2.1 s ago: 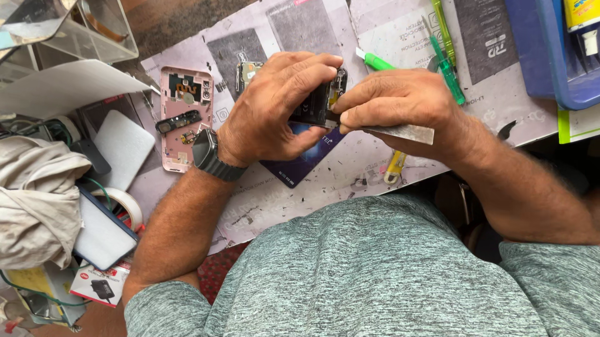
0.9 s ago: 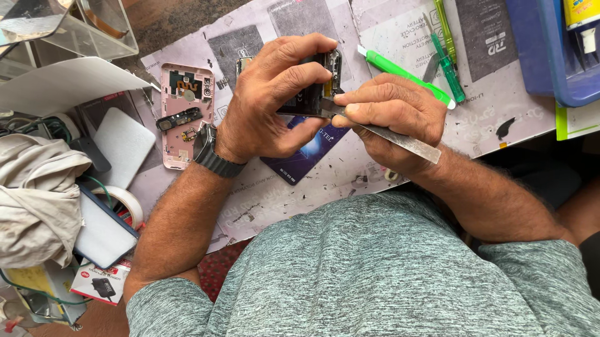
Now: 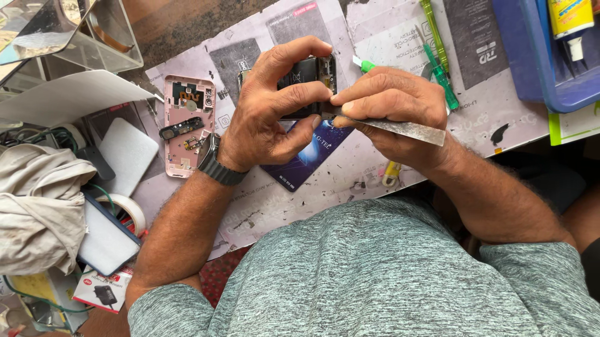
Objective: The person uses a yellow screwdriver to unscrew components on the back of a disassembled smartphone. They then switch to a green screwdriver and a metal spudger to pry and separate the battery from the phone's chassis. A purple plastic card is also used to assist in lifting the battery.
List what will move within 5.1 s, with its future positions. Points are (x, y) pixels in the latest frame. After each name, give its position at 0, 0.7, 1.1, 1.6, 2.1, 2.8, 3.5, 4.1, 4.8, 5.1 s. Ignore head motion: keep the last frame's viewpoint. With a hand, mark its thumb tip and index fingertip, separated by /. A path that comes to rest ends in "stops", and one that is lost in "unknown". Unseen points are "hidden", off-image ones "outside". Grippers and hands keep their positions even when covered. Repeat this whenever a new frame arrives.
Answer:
opened black smartphone with battery: (302, 79) (301, 83) (308, 89) (293, 93) (294, 99) (294, 93) (291, 86) (289, 90) (300, 89) (279, 81)
flat metal spudger: (386, 125) (383, 98) (392, 88) (370, 70) (381, 68) (409, 91) (385, 124) (390, 153) (383, 110) (392, 93)
left hand: (312, 119)/(328, 96) (321, 119)/(324, 98) (330, 117)/(324, 86) (333, 122)/(313, 64) (319, 105)/(318, 74) (284, 85)/(290, 54) (284, 85)/(288, 66) (283, 90)/(284, 76) (290, 95)/(288, 78) (294, 93)/(295, 85)
right hand: (334, 128)/(348, 111) (329, 118)/(347, 99) (339, 111)/(351, 91) (328, 102)/(334, 84) (323, 111)/(329, 84) (325, 92)/(330, 91) (315, 94)/(309, 93) (310, 101)/(307, 109) (314, 94)/(323, 94) (323, 83)/(338, 82)

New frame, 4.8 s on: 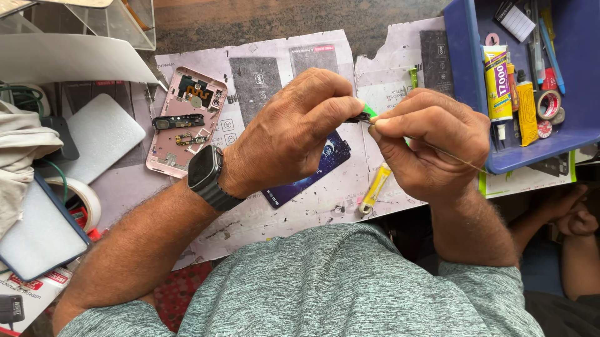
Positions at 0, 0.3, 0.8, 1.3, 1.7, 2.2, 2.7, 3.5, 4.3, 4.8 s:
opened black smartphone with battery: (356, 118) (333, 107) (328, 106) (348, 121) hidden hidden hidden (330, 126) (315, 108) (331, 114)
flat metal spudger: (433, 147) (435, 137) (432, 136) (417, 137) (417, 127) (420, 116) (410, 111) (397, 90) (407, 120) (436, 150)
left hand: (337, 121)/(358, 107) (339, 121)/(356, 114) (339, 124)/(356, 116) (336, 117)/(357, 106) (347, 124)/(358, 112) (351, 116)/(357, 118) (335, 106)/(354, 101) (333, 113)/(354, 96) (343, 129)/(294, 53) (338, 132)/(321, 51)
right hand: (369, 125)/(385, 126) (374, 118)/(389, 120) (371, 117)/(386, 122) (365, 121)/(378, 121) (357, 116)/(388, 108) (355, 113)/(400, 88) (350, 121)/(388, 95) (317, 167)/(345, 108) (374, 119)/(392, 108) (393, 134)/(417, 128)

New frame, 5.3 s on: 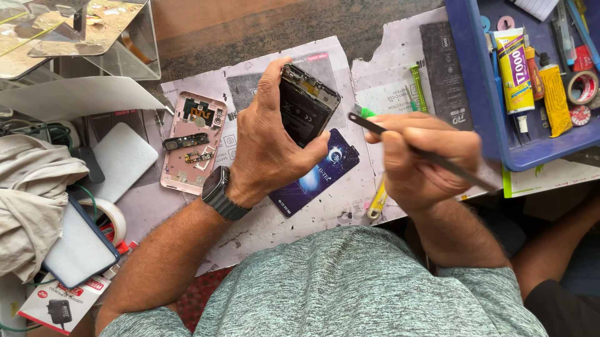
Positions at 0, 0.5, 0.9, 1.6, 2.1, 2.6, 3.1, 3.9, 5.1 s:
opened black smartphone with battery: (306, 106) (305, 108) (303, 106) (300, 113) (304, 112) (311, 117) (314, 114) (319, 117) (322, 117)
flat metal spudger: (422, 153) (388, 148) (379, 141) (384, 154) (389, 154) (384, 161) (397, 142) (408, 125) (403, 116)
left hand: (326, 131)/(287, 53) (329, 132)/(283, 60) (326, 124)/(278, 64) (321, 122)/(275, 75) (318, 123)/(280, 75) (319, 126)/(289, 78) (321, 124)/(295, 78) (324, 128)/(304, 78) (333, 135)/(312, 70)
right hand: (391, 137)/(420, 127) (354, 125)/(379, 122) (346, 116)/(361, 117) (348, 131)/(358, 126) (344, 134)/(349, 127) (348, 133)/(352, 128) (352, 123)/(357, 121) (362, 123)/(364, 118) (370, 116)/(371, 114)

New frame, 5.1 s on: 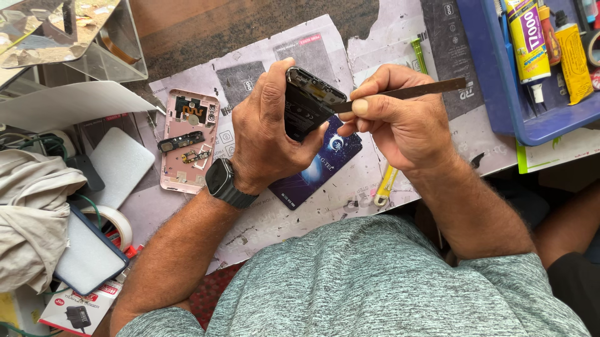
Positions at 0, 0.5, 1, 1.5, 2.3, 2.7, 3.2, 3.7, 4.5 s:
flat metal spudger: (398, 95) (396, 118) (390, 123) (379, 139) (377, 157) (374, 162) (374, 172) (385, 189) (387, 202)
left hand: (326, 123)/(290, 56) (323, 126)/(288, 57) (317, 125)/(284, 59) (319, 123)/(286, 59) (323, 127)/(285, 64) (325, 126)/(286, 60) (324, 130)/(291, 63) (323, 130)/(295, 61) (324, 139)/(298, 64)
right hand: (363, 99)/(363, 96) (355, 113)/(355, 107) (347, 117)/(348, 111) (344, 124)/(349, 119) (346, 133)/(344, 121) (341, 133)/(342, 121) (339, 140)/(341, 127) (340, 141)/(339, 130) (339, 150)/(339, 137)

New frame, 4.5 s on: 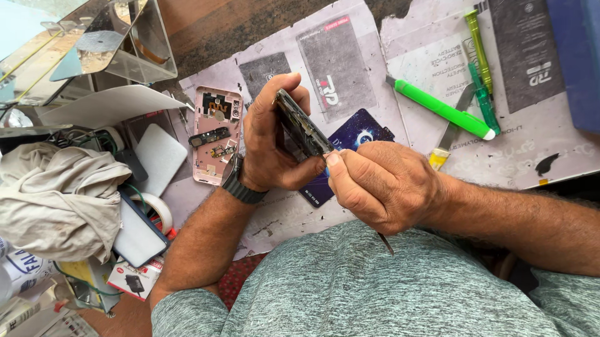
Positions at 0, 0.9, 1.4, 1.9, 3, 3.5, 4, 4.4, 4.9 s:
opened black smartphone with battery: (300, 128) (303, 111) (302, 101) (300, 98) (305, 88) (300, 87) (304, 83) (302, 82) (296, 84)
flat metal spudger: (382, 240) (389, 240) (388, 228) (389, 229) (400, 210) (395, 207) (399, 208) (399, 213) (435, 105)
left hand: (329, 153)/(292, 75) (332, 137)/(308, 112) (335, 130)/(312, 116) (339, 119)/(310, 117) (347, 117)/(315, 109) (344, 117)/(309, 106) (342, 112)/(315, 95) (343, 109)/(313, 91) (344, 109)/(308, 94)
right hand: (336, 172)/(331, 161) (337, 156)/(335, 151) (339, 149)/(334, 140) (340, 144)/(338, 138) (349, 135)/(343, 127) (345, 133)/(341, 125) (345, 132)/(343, 122) (338, 132)/(340, 121) (418, 82)/(429, 100)

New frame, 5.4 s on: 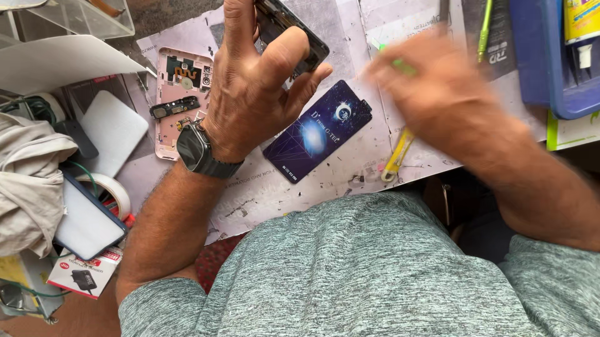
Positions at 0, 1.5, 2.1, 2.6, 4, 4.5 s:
opened black smartphone with battery: (289, 33) (281, 29) (281, 29) (277, 39) (301, 49) (302, 48)
purple plastic card: (317, 132) (360, 115) (335, 109) (340, 116) (365, 106) (359, 104)
left hand: (324, 71)/(298, 43) (320, 67)/(292, 41) (318, 69)/(290, 41) (315, 71)/outside (307, 84)/(276, 3) (312, 81)/(275, 4)
right hand: (381, 91)/(370, 78) (378, 116)/(383, 81) (354, 125)/(346, 82) (343, 103)/(350, 77) (356, 69)/(355, 55) (350, 67)/(348, 63)

